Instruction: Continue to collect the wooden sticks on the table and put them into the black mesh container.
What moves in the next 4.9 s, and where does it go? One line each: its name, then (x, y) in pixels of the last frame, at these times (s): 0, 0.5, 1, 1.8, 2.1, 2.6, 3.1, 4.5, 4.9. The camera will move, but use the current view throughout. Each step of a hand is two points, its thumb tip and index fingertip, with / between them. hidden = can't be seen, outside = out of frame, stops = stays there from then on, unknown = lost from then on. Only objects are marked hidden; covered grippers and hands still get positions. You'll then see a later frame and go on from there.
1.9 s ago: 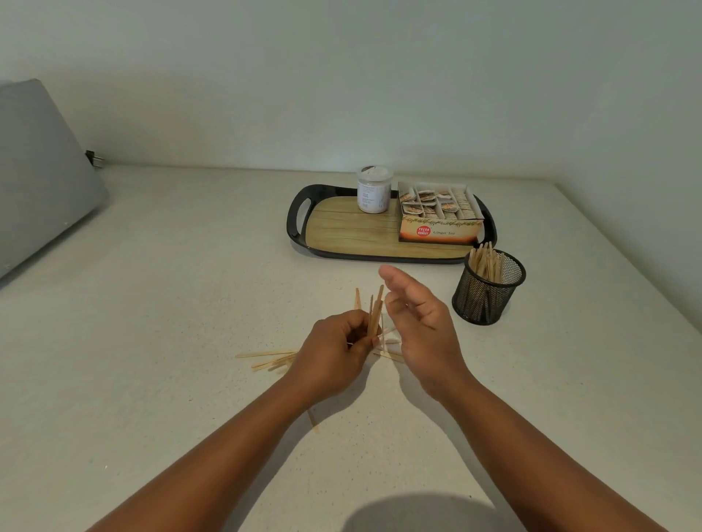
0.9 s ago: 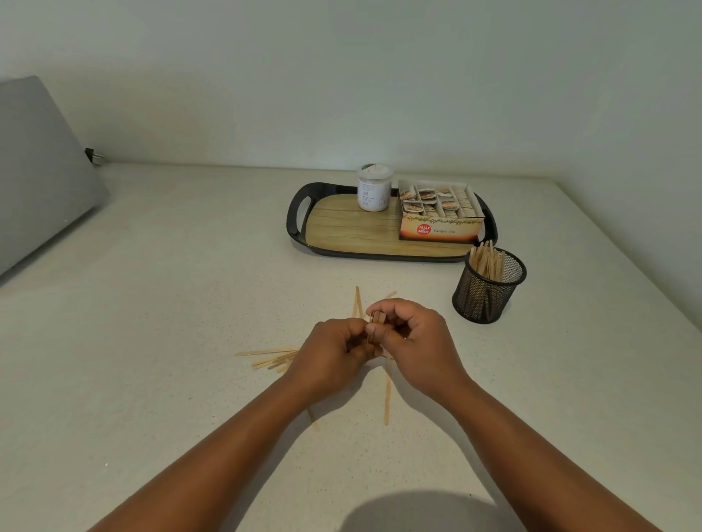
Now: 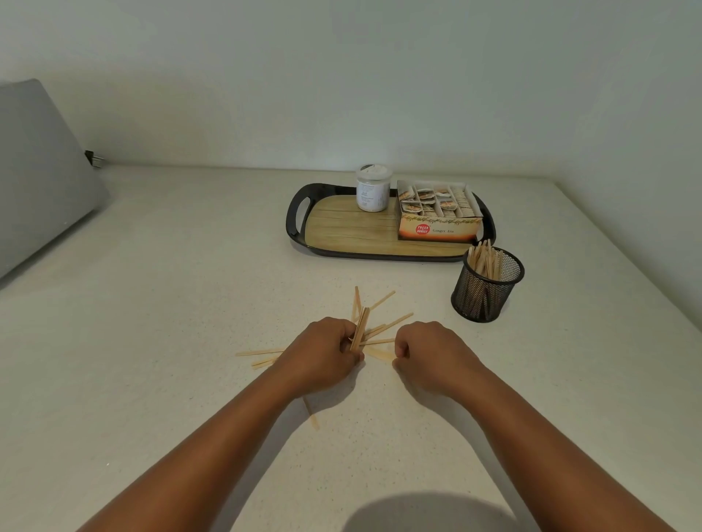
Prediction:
bunch of wooden sticks: (360, 330) (353, 330) (353, 340) (356, 316) (354, 315) (352, 309) (364, 313) (383, 314) (501, 234)
left hand: (363, 349)/(363, 350) (359, 351)/(352, 353) (362, 347)/(362, 342) (361, 315)/(370, 314) (358, 312)/(366, 311) (362, 307)/(369, 308) (353, 294)/(327, 252) (349, 306)/(354, 294) (340, 324)/(349, 323)
right hand: (397, 358)/(402, 361) (401, 369)/(410, 370) (395, 362)/(399, 368) (378, 330)/(368, 323) (378, 332)/(367, 320) (375, 322)/(375, 323) (379, 326)/(372, 325) (382, 318)/(375, 312) (499, 231)/(504, 219)

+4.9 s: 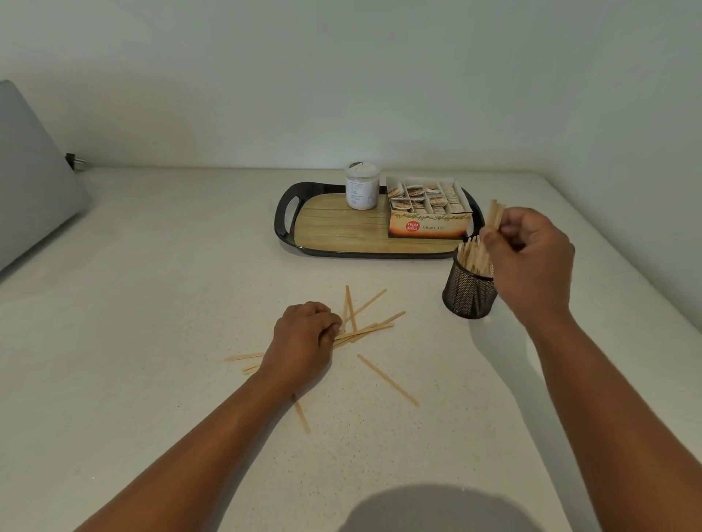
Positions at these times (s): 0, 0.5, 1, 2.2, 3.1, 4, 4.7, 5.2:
bunch of wooden sticks: (489, 230) (476, 254) hidden hidden hidden hidden hidden hidden
bunch of wooden sticks: (346, 338) (346, 338) (346, 338) (317, 347) (330, 360) (334, 324) (357, 327) (345, 309)
left hand: (331, 325)/(340, 323) (332, 325)/(340, 322) (331, 325)/(340, 328) (318, 375)/(312, 341) (309, 365)/(312, 363) (340, 320)/(347, 307) (362, 314)/(366, 299) (340, 295)/(345, 288)
right hand: (487, 227)/(492, 215) (475, 253)/(479, 249) (432, 273)/(425, 269) (375, 370)/(384, 361) (400, 370)/(390, 364) (376, 334)/(373, 328) (362, 322)/(358, 318) (348, 326)/(356, 325)

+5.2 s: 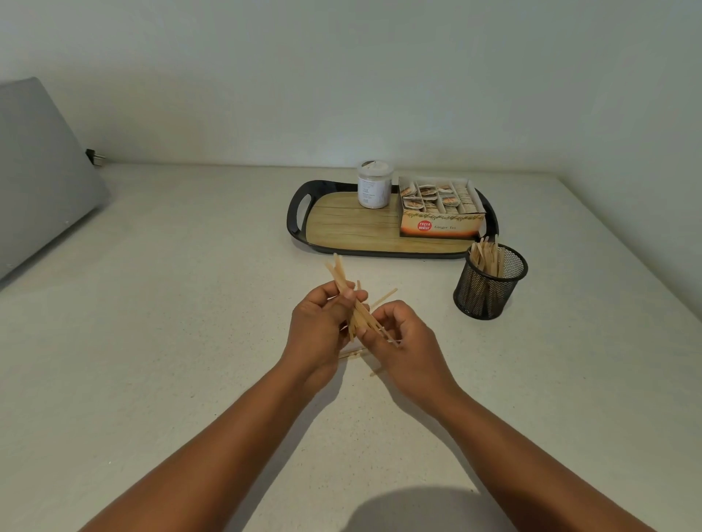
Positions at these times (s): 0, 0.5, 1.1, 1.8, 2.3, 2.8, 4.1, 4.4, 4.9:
bunch of wooden sticks: (356, 306) (357, 305) (362, 301) (364, 315) (361, 320) (359, 325) (373, 326) (374, 328) (414, 252)
left hand: (351, 293)/(357, 285) (350, 296)/(362, 290) (353, 288)/(339, 252) (353, 293)/(369, 292) (352, 303)/(362, 296) (355, 325)/(369, 314) (371, 317)/(382, 306) (364, 313)/(374, 308) (408, 231)/(415, 230)
right hand: (359, 323)/(367, 322) (369, 314)/(362, 309) (370, 318)/(356, 316) (368, 320)/(351, 333) (366, 320)/(364, 327) (368, 324)/(366, 323) (373, 325)/(370, 318) (377, 326)/(376, 322) (475, 246)/(480, 245)

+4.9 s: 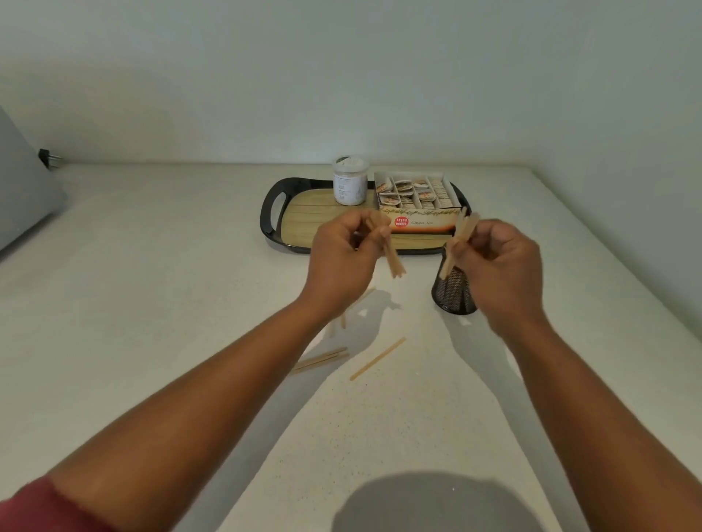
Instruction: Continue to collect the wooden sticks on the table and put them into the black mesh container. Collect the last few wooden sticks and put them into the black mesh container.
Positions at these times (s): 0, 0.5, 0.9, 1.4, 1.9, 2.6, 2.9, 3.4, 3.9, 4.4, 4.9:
bunch of wooden sticks: (389, 250) (468, 247) (469, 254) (467, 255) hidden hidden hidden hidden hidden hidden hidden
bunch of wooden sticks: (319, 361) (319, 361) (319, 361) (319, 361) (319, 361) (319, 361) (319, 361) (328, 357) stops
left hand: (383, 228)/(390, 228) (452, 227)/(459, 228) (460, 244)/(459, 209) (459, 252)/(459, 223) (333, 290)/(361, 277) (316, 315)/(324, 320) (308, 325)/(321, 331) (322, 367)/(318, 358) (309, 351)/(312, 356) (311, 357)/(314, 360) (310, 354)/(314, 361)
right hand: (450, 242)/(456, 241) (475, 246)/(480, 246) (481, 241)/(488, 219) (485, 249)/(470, 242) (390, 319)/(376, 315) (402, 352)/(387, 362) (380, 357)/(380, 364) (379, 329)/(362, 332) (376, 327)/(364, 332) (383, 356)/(382, 362) (385, 376)/(387, 376)

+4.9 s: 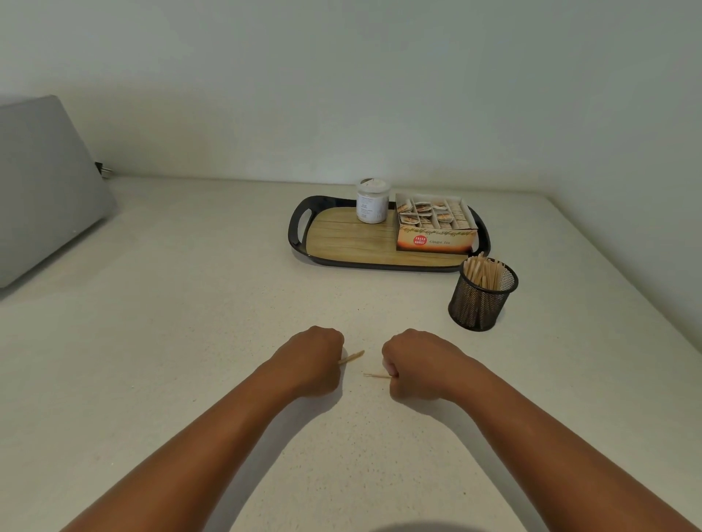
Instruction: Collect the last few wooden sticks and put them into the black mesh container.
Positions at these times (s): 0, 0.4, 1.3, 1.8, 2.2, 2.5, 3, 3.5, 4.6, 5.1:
bunch of wooden sticks: (349, 359) (347, 358) (358, 337) (377, 337) (379, 321) (376, 310) (377, 324) (399, 317) (482, 272) hidden
left hand: (330, 357)/(334, 365) (330, 362)/(335, 364) (349, 350)/(345, 349) (378, 328)/(381, 325) (378, 319)/(386, 302) (373, 317)/(389, 306) (372, 332)/(387, 335) (361, 342)/(373, 348) (356, 336)/(370, 343) (363, 334)/(374, 339)
right hand: (400, 383)/(402, 382) (393, 381)/(385, 370) (385, 353)/(380, 349) (379, 332)/(377, 324) (386, 325)/(376, 311) (395, 302)/(385, 283) (380, 310)/(366, 300) (407, 294)/(397, 293) (490, 260)/(485, 255) (468, 265)/(467, 268)

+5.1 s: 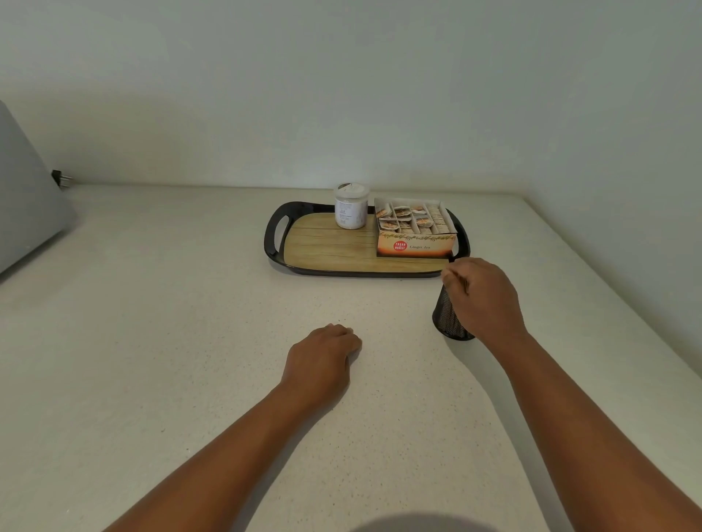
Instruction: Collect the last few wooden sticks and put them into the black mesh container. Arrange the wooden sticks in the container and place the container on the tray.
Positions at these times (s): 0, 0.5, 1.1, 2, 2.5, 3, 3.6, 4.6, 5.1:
black mesh container: (450, 314) (450, 314) (463, 303) (384, 312) (367, 329) (372, 330) (369, 344) (367, 337) (373, 341)
left hand: (344, 347)/(356, 352) (344, 347)/(355, 353) (340, 348)/(355, 353) (358, 355)/(354, 266) (349, 298)/(362, 291) (382, 311)/(385, 299) (386, 301)/(373, 298) (347, 307)/(372, 298) (388, 326)/(382, 312)
right hand: (449, 272)/(448, 275) (446, 271)/(449, 274) (432, 302)/(496, 258) (362, 333)/(384, 281) (344, 351)/(368, 289) (342, 346)/(373, 288) (326, 365)/(368, 296) (328, 361)/(366, 300) (327, 360)/(363, 298)

